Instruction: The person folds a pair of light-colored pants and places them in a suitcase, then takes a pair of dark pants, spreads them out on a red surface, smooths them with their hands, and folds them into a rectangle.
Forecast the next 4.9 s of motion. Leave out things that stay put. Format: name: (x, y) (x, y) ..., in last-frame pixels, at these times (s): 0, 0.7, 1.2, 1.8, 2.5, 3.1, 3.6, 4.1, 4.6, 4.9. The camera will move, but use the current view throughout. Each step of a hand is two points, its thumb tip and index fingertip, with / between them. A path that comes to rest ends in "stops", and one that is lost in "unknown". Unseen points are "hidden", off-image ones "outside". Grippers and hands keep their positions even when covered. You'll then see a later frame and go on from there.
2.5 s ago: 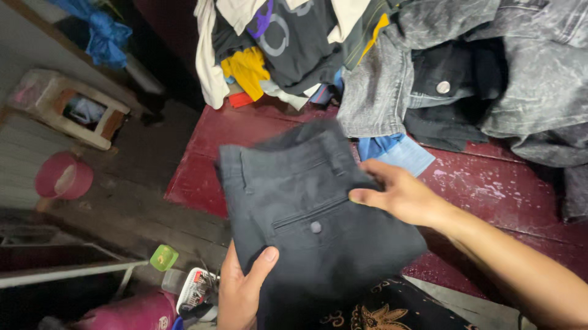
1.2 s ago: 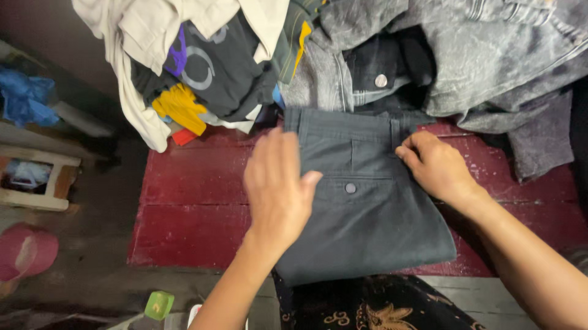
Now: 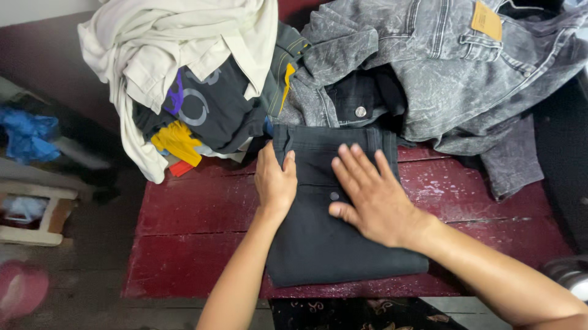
folded dark gray pants: (342, 206) (327, 208) stops
left hand: (292, 151)/(274, 137) (332, 169)/(313, 131) (326, 186)/(306, 147) (330, 188)/(307, 149) (336, 254)/(309, 207) (341, 257)/(314, 213) (334, 242)/(314, 199) (353, 203)/(343, 160) (354, 186)/(345, 146) (333, 204)/(321, 160)
right hand: (334, 205)/(340, 157) (334, 233)/(342, 184) (341, 219)/(335, 178) (346, 210)/(346, 169) (346, 212)/(347, 171) (350, 224)/(355, 179) (366, 248)/(368, 204) (361, 244)/(367, 202) stops

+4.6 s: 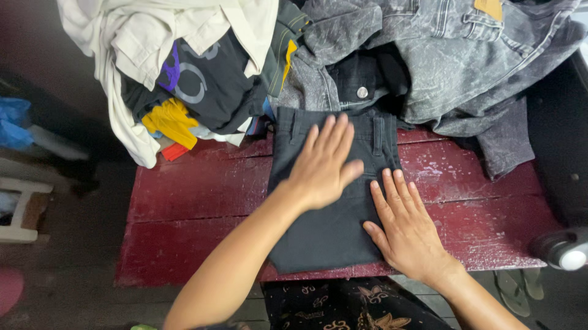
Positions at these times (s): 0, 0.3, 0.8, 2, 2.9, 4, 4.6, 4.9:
left hand: (359, 166)/(348, 125) (338, 184)/(325, 140) (347, 227)/(324, 178) (325, 202)/(305, 162) (360, 250)/(344, 202) (359, 259)/(339, 206) (370, 255)/(344, 199) (344, 205)/(313, 161)
right hand: (366, 224)/(376, 180) (367, 224)/(375, 180) (368, 222)/(376, 179) (347, 240)/(351, 189) (349, 241)/(350, 191) (348, 208)/(338, 161) (350, 206)/(340, 163) (352, 204)/(353, 156)

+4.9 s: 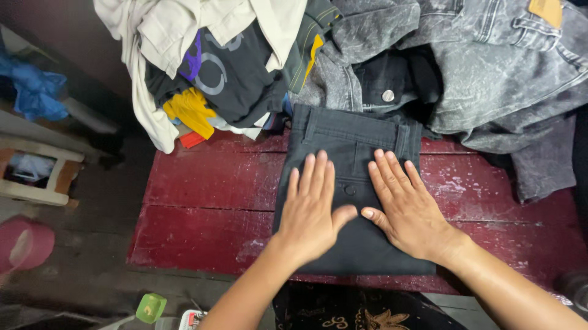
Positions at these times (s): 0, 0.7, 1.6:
left hand: (355, 213)/(329, 165) (382, 283)/(360, 217) (344, 200)/(323, 155)

